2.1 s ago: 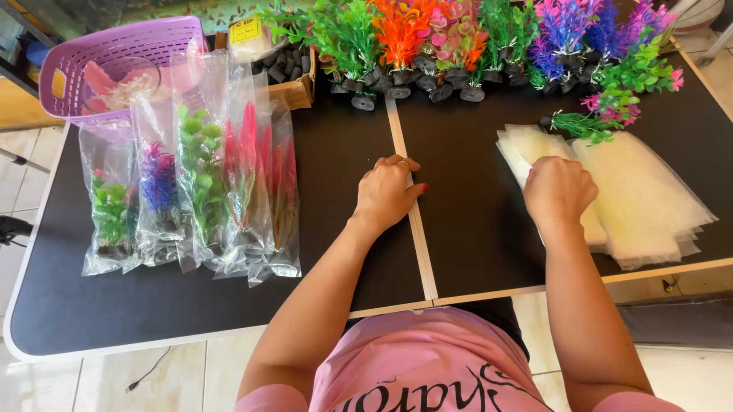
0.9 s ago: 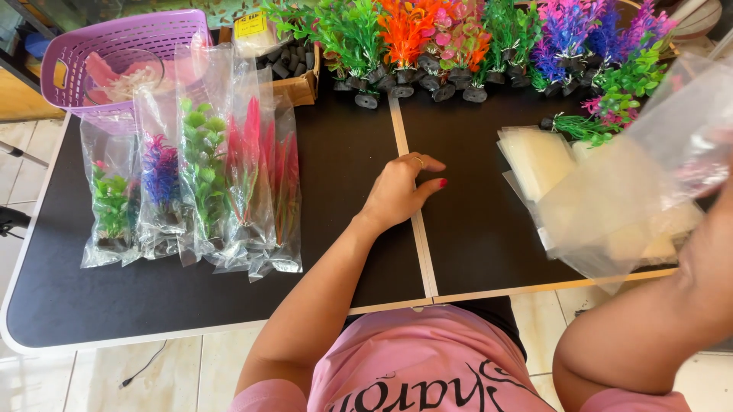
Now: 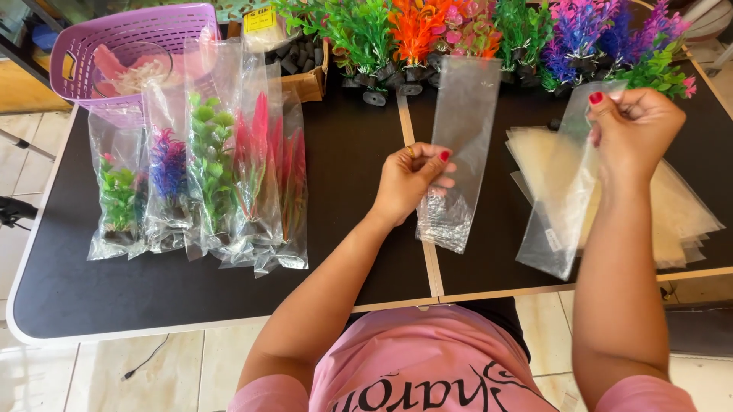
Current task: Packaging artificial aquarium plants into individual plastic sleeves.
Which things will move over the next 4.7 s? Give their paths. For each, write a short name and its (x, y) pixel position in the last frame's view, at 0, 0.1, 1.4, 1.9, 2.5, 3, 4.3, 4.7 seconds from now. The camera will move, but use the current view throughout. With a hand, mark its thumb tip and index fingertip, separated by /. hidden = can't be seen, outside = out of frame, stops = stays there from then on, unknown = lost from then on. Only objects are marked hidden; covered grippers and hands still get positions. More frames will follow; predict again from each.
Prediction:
clear plastic sleeve: (460, 154) (449, 161) (467, 137) (457, 109) (458, 180) (451, 201) (424, 190) (422, 193)
left hand: (446, 157)/(450, 155) (437, 152)/(441, 148) (438, 188)/(434, 184) (376, 121)/(383, 128) (416, 143)/(414, 143) (415, 148)/(409, 124) (425, 155)/(417, 158) (433, 156)/(429, 154)
right hand: (591, 96)/(601, 103) (577, 113)/(582, 107) (484, 98)/(482, 97) (520, 91)/(510, 100) (413, 163)/(414, 164) (419, 144)/(419, 138) (421, 132)/(427, 125) (436, 125)/(434, 129)

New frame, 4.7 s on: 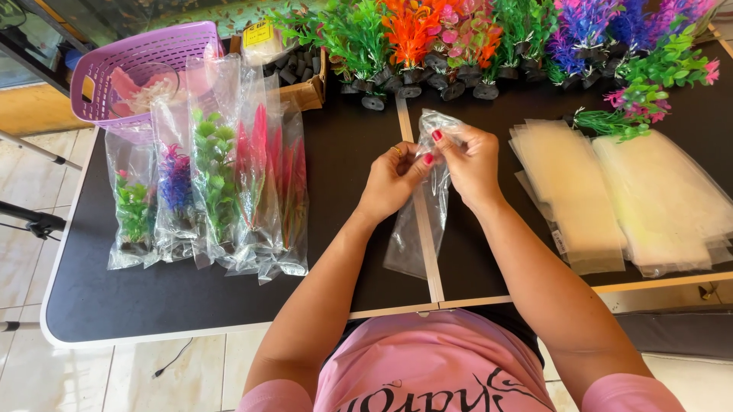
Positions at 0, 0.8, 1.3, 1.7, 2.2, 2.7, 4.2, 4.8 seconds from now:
clear plastic sleeve: (423, 197) (436, 146) (440, 140) (440, 121) (442, 117) (444, 128) (424, 178) (427, 191)
left hand: (431, 159)/(428, 157) (427, 155)/(416, 150) (424, 155)/(422, 170) (419, 151)/(416, 164) (423, 160)/(420, 166) (428, 180)/(418, 175) (429, 161)/(415, 162) (427, 154)/(424, 153)
right hand: (434, 128)/(432, 132) (426, 139)/(427, 153) (424, 134)/(429, 145) (419, 141)/(428, 126) (434, 126)/(440, 138) (440, 128)/(444, 131) (430, 130)/(432, 138) (424, 133)/(433, 141)

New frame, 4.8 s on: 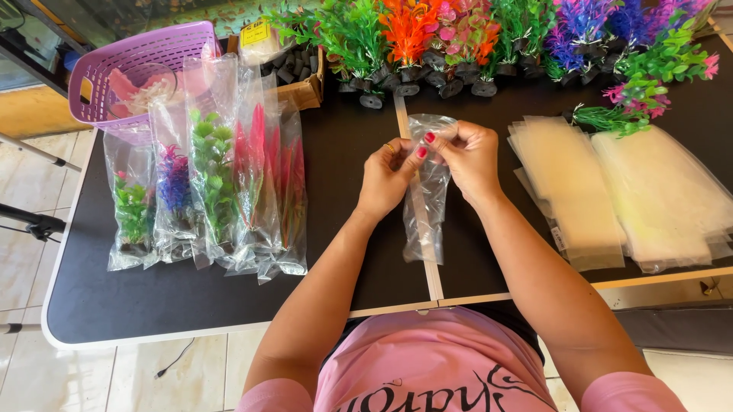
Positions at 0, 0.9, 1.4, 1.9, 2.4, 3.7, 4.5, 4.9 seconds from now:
clear plastic sleeve: (426, 189) (408, 200) (416, 190) (418, 196) (420, 199) (409, 198) (418, 206) (419, 208)
small green artificial plant: (606, 119) (606, 119) (606, 119) (580, 113) (558, 65) (447, 100) (489, 94) (465, 111)
left hand: (426, 152)/(423, 151) (419, 146)/(409, 151) (411, 142)/(406, 150) (413, 146)/(409, 154) (411, 143)/(407, 158) (419, 150)/(412, 145) (423, 155)/(407, 151) (423, 155)/(407, 151)
right hand: (423, 131)/(432, 139) (423, 133)/(424, 143) (538, 96)/(544, 86) (584, 124)/(581, 99) (558, 69)/(539, 57) (435, 126)/(436, 118) (455, 111)/(455, 105) (422, 124)/(438, 107)

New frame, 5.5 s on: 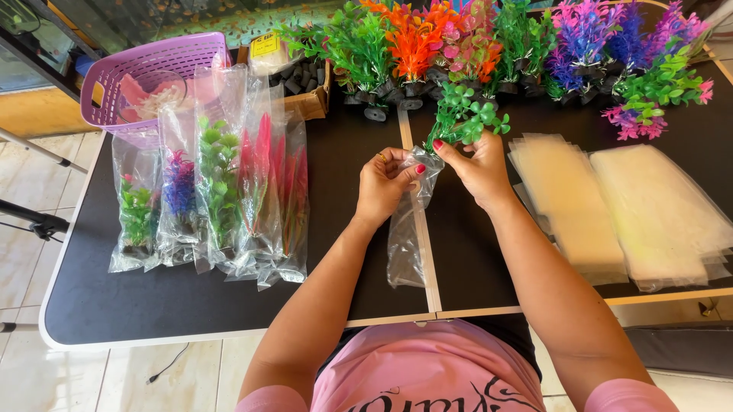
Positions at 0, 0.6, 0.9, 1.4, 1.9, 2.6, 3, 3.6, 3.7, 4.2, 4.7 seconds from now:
clear plastic sleeve: (410, 219) (404, 221) (406, 223) (424, 230) (426, 232) (431, 232) (419, 233) (426, 235) (424, 236) (412, 232) (430, 230)
small green artificial plant: (458, 122) (440, 132) (418, 123) (410, 124) (419, 130) (417, 140) (416, 145) (420, 159) (420, 158) (417, 167) (426, 178)
left hand: (425, 166)/(414, 159) (431, 165)/(424, 150) (419, 155)/(409, 142) (414, 149)/(408, 154) (405, 148)/(405, 162) (406, 148)/(403, 165) (409, 151)/(403, 155) (406, 147)/(401, 154) (406, 148)/(401, 156) (397, 146)/(397, 153) (406, 146)/(405, 152)
right hand: (428, 144)/(438, 140) (423, 150)/(429, 151) (406, 170)/(410, 148) (420, 156)/(423, 158) (424, 150)/(429, 159) (429, 141)/(433, 152) (423, 142)/(428, 153) (431, 138)/(432, 150) (431, 138)/(432, 150) (427, 143)/(430, 155) (435, 136)/(436, 148)

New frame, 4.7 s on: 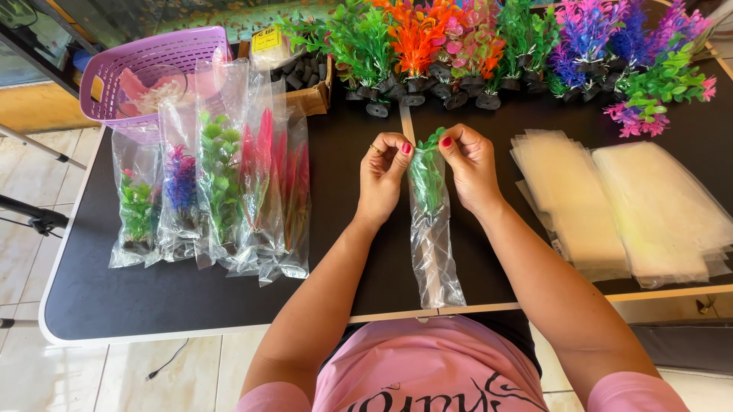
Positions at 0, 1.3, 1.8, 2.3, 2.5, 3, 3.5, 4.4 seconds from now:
clear plastic sleeve: (432, 227) (413, 229) (434, 228) (426, 227) (424, 210) (456, 140) (448, 141) (465, 156)
small green artificial plant: (428, 175) (414, 198) (431, 198) (424, 201) (425, 188) (456, 142) (434, 177) (431, 175)
left hand: (409, 142)/(407, 149) (405, 144)/(405, 150) (420, 153)/(419, 153) (413, 147)/(412, 152) (407, 144)/(411, 135) (402, 142)/(420, 145) (442, 194)/(452, 169) (440, 177)/(433, 184)
right hand: (438, 132)/(438, 144) (409, 173)/(417, 169) (423, 153)/(426, 168) (421, 154)/(421, 160) (433, 139)/(431, 141) (471, 93)/(472, 98) (476, 70)/(480, 72) (525, 84)/(524, 103)

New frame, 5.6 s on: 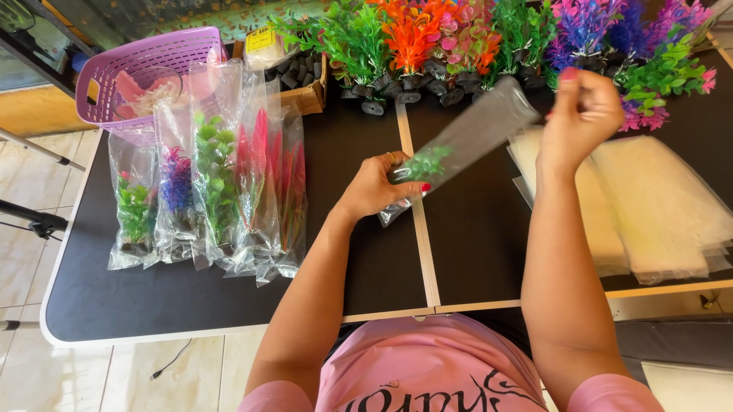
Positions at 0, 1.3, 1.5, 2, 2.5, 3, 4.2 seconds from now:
clear plastic sleeve: (458, 149) (442, 117) (449, 122) (465, 150) (467, 148) (307, 175) (303, 175)
small green artificial plant: (423, 167) (418, 147) (421, 158) (444, 166) (442, 171) (308, 185) hidden
left hand: (426, 189)/(416, 178) (430, 168)/(414, 160) (442, 182)/(424, 166) (437, 187)/(428, 184) (421, 192)/(418, 187) (317, 201)/(294, 193) (378, 191)/(336, 143)
right hand: (571, 70)/(566, 79) (514, 86)/(476, 82) (425, 127)/(413, 125) (530, 88)/(507, 84) (559, 99)/(551, 90) (518, 98)/(519, 91) (511, 148)/(546, 117)

